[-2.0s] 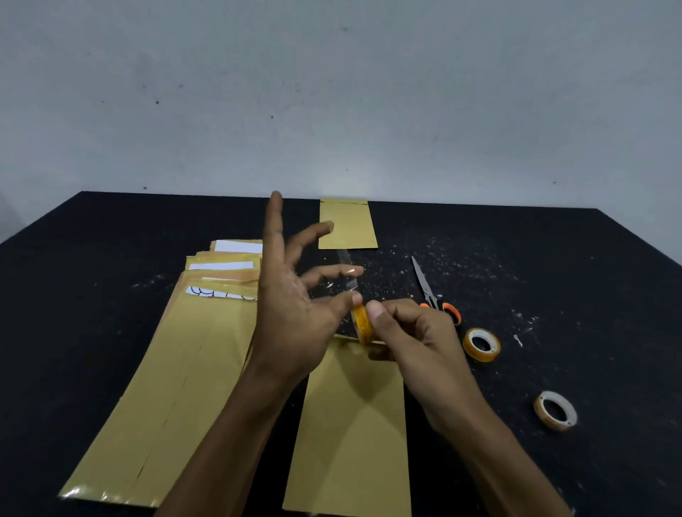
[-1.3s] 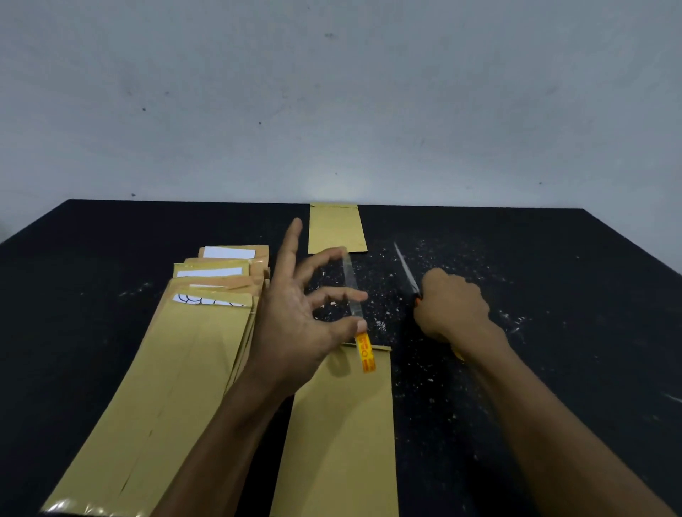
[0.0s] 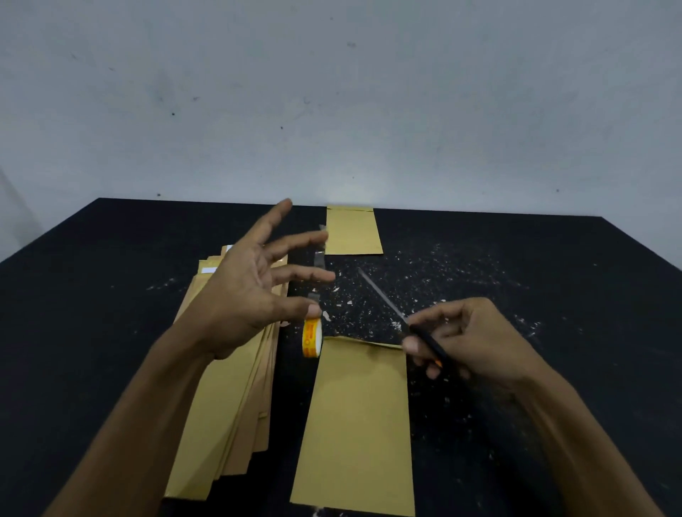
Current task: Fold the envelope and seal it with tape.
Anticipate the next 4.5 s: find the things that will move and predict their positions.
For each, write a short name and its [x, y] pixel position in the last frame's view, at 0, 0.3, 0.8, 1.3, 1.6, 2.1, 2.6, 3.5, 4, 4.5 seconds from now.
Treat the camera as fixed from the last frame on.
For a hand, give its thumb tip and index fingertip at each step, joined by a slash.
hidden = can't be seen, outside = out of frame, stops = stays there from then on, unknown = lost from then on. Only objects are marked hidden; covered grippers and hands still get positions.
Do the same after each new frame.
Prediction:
small yellow tape roll: [311, 337] [348, 340] [363, 333] [377, 310] [372, 301] [357, 304] stops
orange and black scissors: [409, 325] [422, 299] [412, 306] stops
strip of clear tape: [320, 256] [349, 260] [359, 258] [341, 255] [338, 263] hidden hidden [360, 255] [336, 279] [365, 295]
left hand: [323, 314]/[292, 202] [349, 316]/[317, 202] [364, 310]/[324, 199] [374, 295]/[321, 210] [397, 331]/[366, 302] [363, 301]/[348, 298] [322, 240]/[335, 225] [310, 267]/[321, 239] [308, 258]/[317, 266] [343, 292]/[348, 304]
right hand: [403, 350]/[407, 335] [406, 312]/[432, 310] [385, 290]/[387, 296] [386, 279]/[374, 278] [378, 271]/[374, 273] [372, 297]/[371, 299] [368, 276]/[368, 279] [384, 258]/[386, 263] [387, 282]/[392, 287] [395, 291]/[403, 294]

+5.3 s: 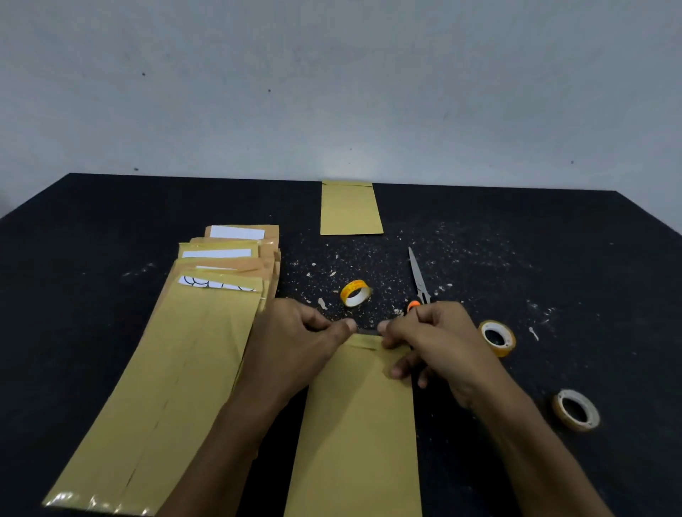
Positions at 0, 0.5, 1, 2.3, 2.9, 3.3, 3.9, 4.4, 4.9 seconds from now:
yellow-brown envelope: [357, 423] [357, 423] [357, 423] [360, 425] [357, 305] [359, 217] [349, 206] [348, 201] [348, 201]
yellow-brown envelope with patterned paper inside: [162, 388] [162, 388] [162, 388] [162, 388] [162, 388] [162, 388] [162, 388] [162, 388] [180, 370]
left hand: [354, 319]/[340, 340] [359, 326]/[343, 340] [354, 327]/[337, 345] [333, 330]/[335, 331] [313, 236]/[310, 232] [334, 214]/[328, 214] [324, 202]/[318, 200] [326, 191]/[320, 189] [220, 292]/[169, 284]
right hand: [381, 328]/[395, 345] [372, 335]/[390, 346] [371, 338]/[389, 346] [386, 350]/[410, 342] [393, 322]/[405, 332] [383, 220]/[388, 226] [370, 201]/[378, 198] [341, 213]/[347, 210] [270, 272]/[275, 271]

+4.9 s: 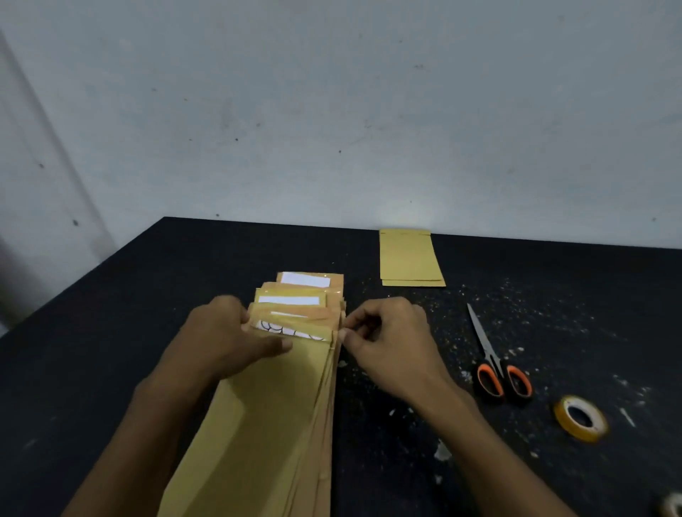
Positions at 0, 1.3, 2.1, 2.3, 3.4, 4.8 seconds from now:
yellow-brown envelope with patterned paper inside: [256, 421] [269, 417] [409, 463] [435, 484] [448, 498] [448, 498]
left hand: [291, 343]/[246, 330] [311, 321]/[329, 295] [361, 335]/[366, 331] [379, 379]/[393, 373] [453, 327]/[411, 351] [444, 343]/[446, 314]
right hand: [339, 328]/[344, 327] [357, 329]/[349, 298] [467, 360]/[447, 332] [480, 400]/[468, 386] [457, 408]/[448, 401] [444, 381]/[452, 360]

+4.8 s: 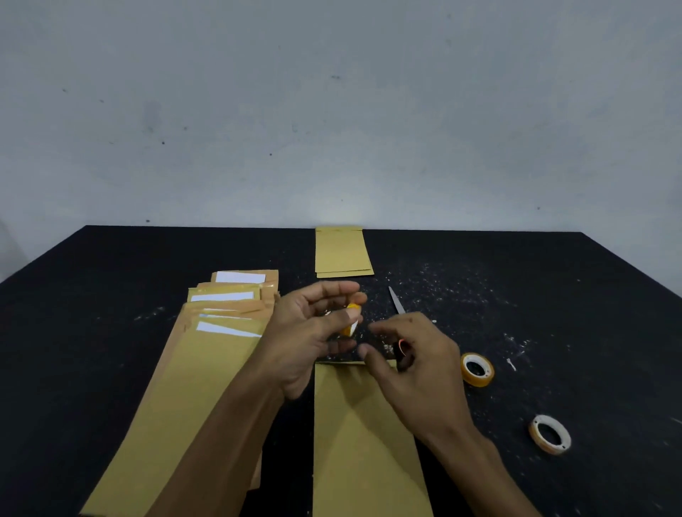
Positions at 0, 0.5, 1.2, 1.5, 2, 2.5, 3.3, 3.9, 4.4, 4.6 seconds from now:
small yellow tape roll: [351, 320] [348, 312] [352, 304] [350, 312] [359, 332] [368, 361] [321, 325] [283, 378] [294, 347] [308, 343]
orange and black scissors: [401, 312] [401, 312] [401, 312] [401, 312] [401, 312] [414, 327] [390, 306] [372, 374] [386, 342] [405, 325]
strip of clear tape: hidden hidden hidden hidden hidden hidden hidden hidden [298, 270] [310, 261]
left hand: [358, 313]/[359, 289] [348, 279]/[332, 252] [344, 265]/[297, 209] [349, 287]/[286, 216] [354, 312]/[297, 221] [360, 338]/[316, 245] [311, 305]/[267, 215] [290, 355]/[302, 255] [293, 324]/[277, 224] [308, 321]/[283, 219]
right hand: [361, 347]/[367, 328] [343, 327]/[338, 320] [355, 316]/[342, 315] [354, 322]/[344, 339] [380, 316]/[360, 328] [401, 337]/[430, 322] [380, 323]/[377, 318] [386, 404]/[366, 379] [389, 377]/[388, 353] [395, 339]/[414, 341]

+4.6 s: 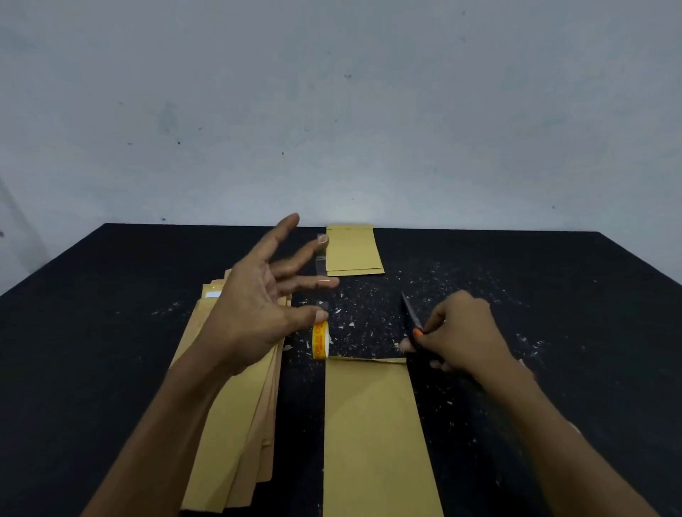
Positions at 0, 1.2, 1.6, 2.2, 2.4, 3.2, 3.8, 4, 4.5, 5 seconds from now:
small yellow tape roll: [320, 339] [363, 315] [353, 312] [354, 319] stops
strip of clear tape: [322, 259] [323, 266] hidden hidden hidden [349, 275] [364, 271] [365, 292] [373, 325] [366, 355]
left hand: [320, 318]/[296, 217] [367, 294]/[332, 247] [356, 317]/[349, 317] [363, 315]/[351, 314] [359, 298]/[353, 265] [315, 267]/[332, 241] [333, 296]/[337, 269] [329, 286]/[351, 295] [352, 327]/[352, 338] [344, 353]/[345, 364]
right hand: [405, 338]/[425, 340] [371, 292]/[368, 291] [364, 300]/[363, 306] [368, 308]/[370, 302] [364, 308]/[367, 306] [355, 287]/[360, 298] [410, 271]/[416, 276] [411, 281]/[421, 288] [396, 323]/[402, 329] [389, 357]/[388, 361]

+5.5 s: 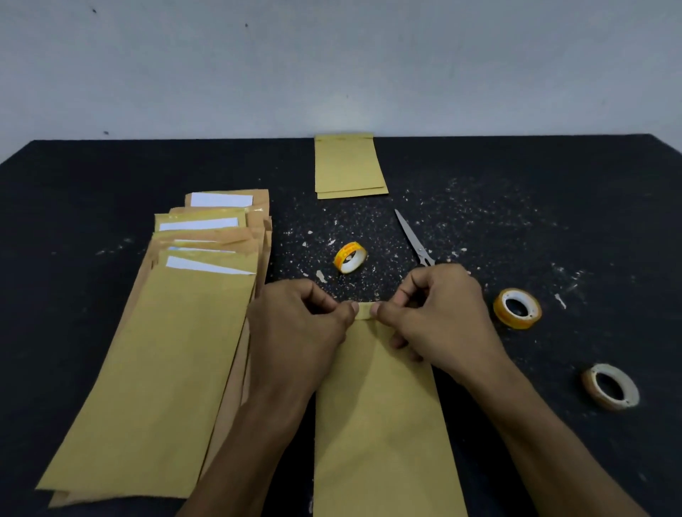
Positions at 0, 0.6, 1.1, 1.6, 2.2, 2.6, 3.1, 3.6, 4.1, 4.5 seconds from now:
yellow-brown envelope with patterned paper inside: [382, 408] [382, 408] [382, 408] [384, 433] [383, 399] [363, 268] [350, 175] [346, 167] [343, 156] [343, 156]
left hand: [358, 297]/[342, 312] [361, 304]/[344, 318] [346, 309]/[324, 299] [342, 304]/[331, 280] [323, 277]/[318, 269] [321, 220]/[309, 211] [328, 169]/[317, 168] [317, 161]/[312, 163] [307, 152]/[298, 146] [194, 268]/[153, 253]
right hand: [373, 302]/[390, 313] [372, 305]/[391, 314] [368, 307]/[393, 315] [390, 316]/[405, 301] [393, 329]/[413, 308] [399, 285]/[394, 292] [369, 178]/[377, 185] [366, 164]/[377, 160] [316, 183]/[318, 180] [262, 258]/[264, 257]

